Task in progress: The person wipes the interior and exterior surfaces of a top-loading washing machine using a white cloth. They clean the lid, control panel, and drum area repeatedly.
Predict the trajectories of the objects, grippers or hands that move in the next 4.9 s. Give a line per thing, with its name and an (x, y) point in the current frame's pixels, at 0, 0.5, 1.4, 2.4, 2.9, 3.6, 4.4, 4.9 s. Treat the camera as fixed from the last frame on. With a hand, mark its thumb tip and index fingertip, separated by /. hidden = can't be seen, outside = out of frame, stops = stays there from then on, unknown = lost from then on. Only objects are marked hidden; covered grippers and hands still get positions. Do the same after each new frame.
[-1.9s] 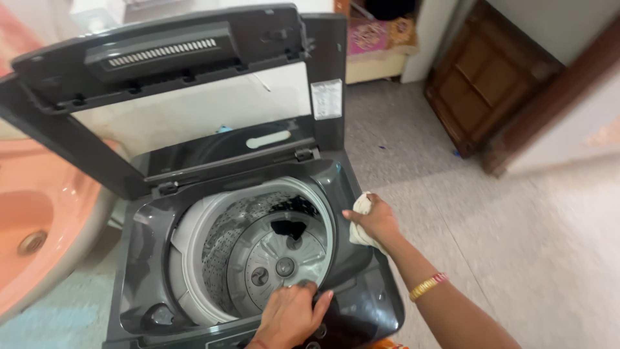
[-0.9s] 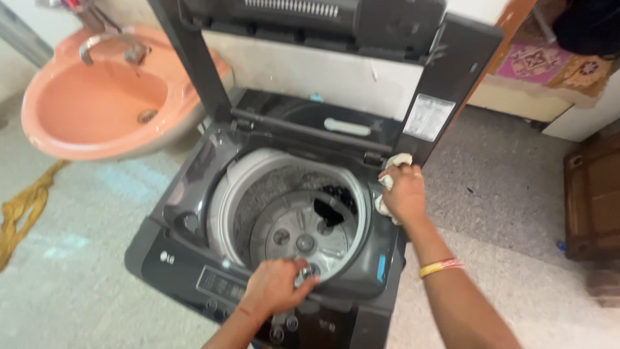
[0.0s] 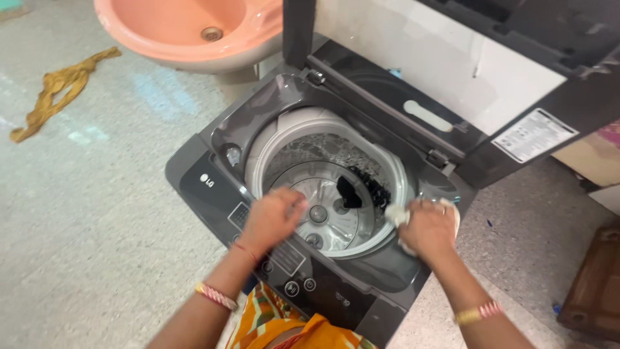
white cloth: (412, 221) (321, 244) (405, 212) (438, 183) (464, 189) (450, 238) (442, 224) (433, 179)
left hand: (306, 203)/(302, 200) (285, 187)/(276, 187) (281, 195)/(274, 196) (278, 193)/(271, 194) (282, 193)/(271, 197) (287, 196)/(277, 202) (251, 160)/(254, 153) (242, 133)/(252, 100)
right hand: (402, 224)/(411, 211) (317, 234)/(316, 236) (409, 205)/(411, 193) (433, 195)/(456, 181) (458, 183)/(479, 183) (425, 244)/(457, 250) (406, 234)/(436, 216) (421, 161)/(440, 162)

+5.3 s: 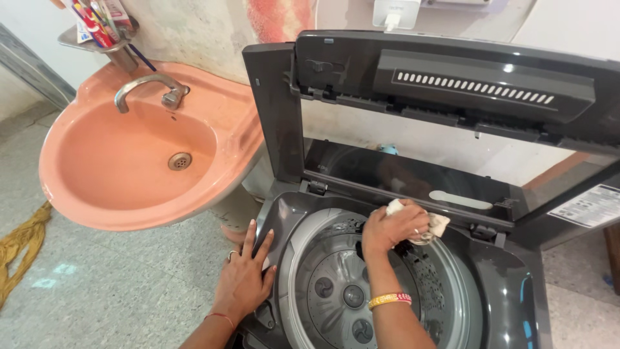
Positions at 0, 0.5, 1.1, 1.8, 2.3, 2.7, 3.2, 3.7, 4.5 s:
white cloth: (418, 221) (327, 198) (265, 194) (360, 212) (432, 219) (323, 197) (258, 228) (299, 252) (261, 277)
left hand: (273, 269)/(271, 229) (267, 268)/(262, 226) (261, 265)/(240, 228) (260, 265)/(238, 225) (261, 264)/(239, 228) (258, 256)/(241, 227) (240, 244)/(227, 221) (228, 244)/(233, 222) (231, 246)/(222, 220)
right hand: (381, 210)/(403, 203) (298, 197)/(308, 181) (259, 194)/(254, 181) (379, 226)/(370, 212) (421, 223)/(456, 233) (313, 209)/(338, 198) (261, 249)/(257, 236) (300, 245)/(297, 227) (248, 292)/(255, 273)

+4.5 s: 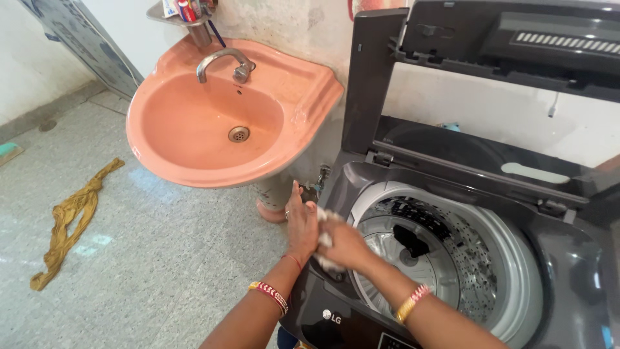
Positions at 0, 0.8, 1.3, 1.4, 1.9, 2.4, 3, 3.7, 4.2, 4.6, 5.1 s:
white cloth: (327, 238) (330, 254) (352, 178) (352, 160) (312, 248) (323, 268) (340, 285) outside (333, 283) (326, 239) (323, 285)
left hand: (311, 204)/(295, 184) (310, 234)/(297, 211) (303, 238)/(290, 213) (304, 239)/(289, 212) (309, 237)/(288, 209) (282, 232)/(282, 211) (321, 254)/(308, 233) (317, 250)/(308, 240) (282, 249)/(296, 236) (244, 261)/(270, 249) (301, 270)/(293, 251)
right hand: (318, 251)/(320, 236) (334, 259)/(323, 249) (360, 177)/(361, 168) (348, 158)/(356, 144) (317, 272)/(310, 254) (327, 285)/(318, 253) (317, 322)/(328, 289) outside (329, 284)/(347, 268) (328, 232)/(333, 226) (320, 324)/(334, 292)

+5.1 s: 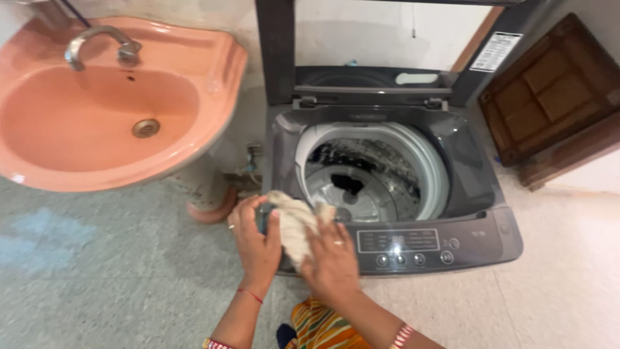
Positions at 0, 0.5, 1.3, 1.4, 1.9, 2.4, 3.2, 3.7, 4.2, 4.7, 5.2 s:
white cloth: (298, 225) (490, 223) (449, 152) (444, 142) (464, 151) (474, 154) (482, 153) (466, 147) (478, 200) (461, 137) (479, 202)
left hand: (276, 213)/(263, 199) (397, 249)/(383, 228) (462, 229)/(422, 235) (460, 225)/(424, 234) (471, 200)/(444, 167) (493, 189)/(493, 156) (488, 182)/(488, 156) (478, 166)/(474, 143) (480, 221)/(490, 206) (460, 152)/(466, 135) (493, 225)/(484, 215)
right hand: (306, 257)/(310, 227) (480, 238)/(506, 219) (451, 145)/(467, 138) (455, 128)/(459, 130) (462, 159)/(468, 146) (498, 169)/(500, 160) (492, 171)/(503, 159) (510, 167)/(491, 166) (519, 168)/(492, 167) (518, 165)/(493, 165) (514, 163)/(488, 163)

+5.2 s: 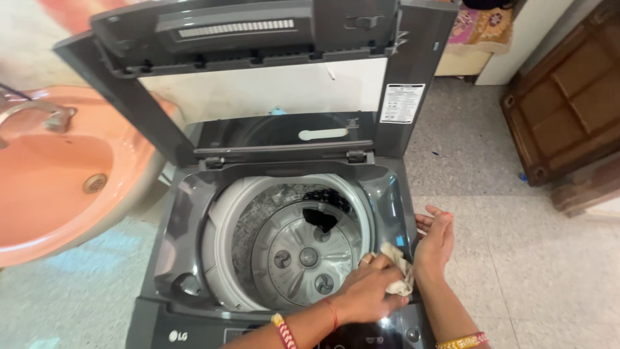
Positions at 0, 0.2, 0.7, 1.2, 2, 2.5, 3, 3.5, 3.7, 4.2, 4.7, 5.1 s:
white cloth: (395, 269) (369, 288) (237, 290) (376, 284) (203, 286) (352, 298) (322, 301) (215, 266) (307, 278) (264, 248) (243, 224) (231, 198)
left hand: (404, 304)/(402, 285) (372, 315)/(369, 304) (242, 301)/(239, 294) (398, 317)/(392, 305) (205, 301)/(206, 288) (364, 312)/(361, 297) (331, 320)/(325, 303) (227, 269)/(219, 267) (310, 293)/(300, 293) (263, 226)/(276, 223) (210, 212)/(193, 195) (204, 214)/(197, 191)
right hand: (449, 214)/(428, 208) (451, 216)/(428, 209) (453, 211)/(428, 206) (450, 209)/(430, 204) (458, 208)/(435, 202) (448, 205)/(430, 204) (452, 202)/(432, 200) (442, 199)/(431, 202) (434, 194)/(429, 197) (306, 219)/(305, 211) (239, 220)/(244, 212) (230, 215)/(223, 202)

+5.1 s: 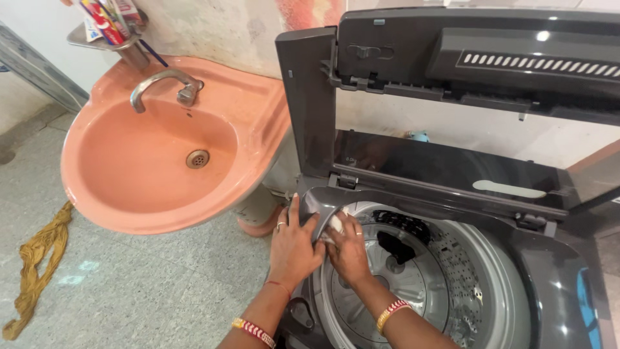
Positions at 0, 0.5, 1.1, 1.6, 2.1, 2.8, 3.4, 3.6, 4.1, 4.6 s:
white cloth: (335, 225) (333, 229) (328, 280) (327, 271) (325, 290) (347, 337) (330, 308) (346, 339) (326, 283) (329, 248)
right hand: (329, 243)/(325, 226) (325, 245)/(325, 228) (326, 295)/(328, 269) (320, 279)/(325, 254) (322, 303)/(319, 273) outside/(335, 338) (334, 321)/(319, 296) outside/(331, 331) (329, 290)/(322, 267) (323, 257)/(324, 238)

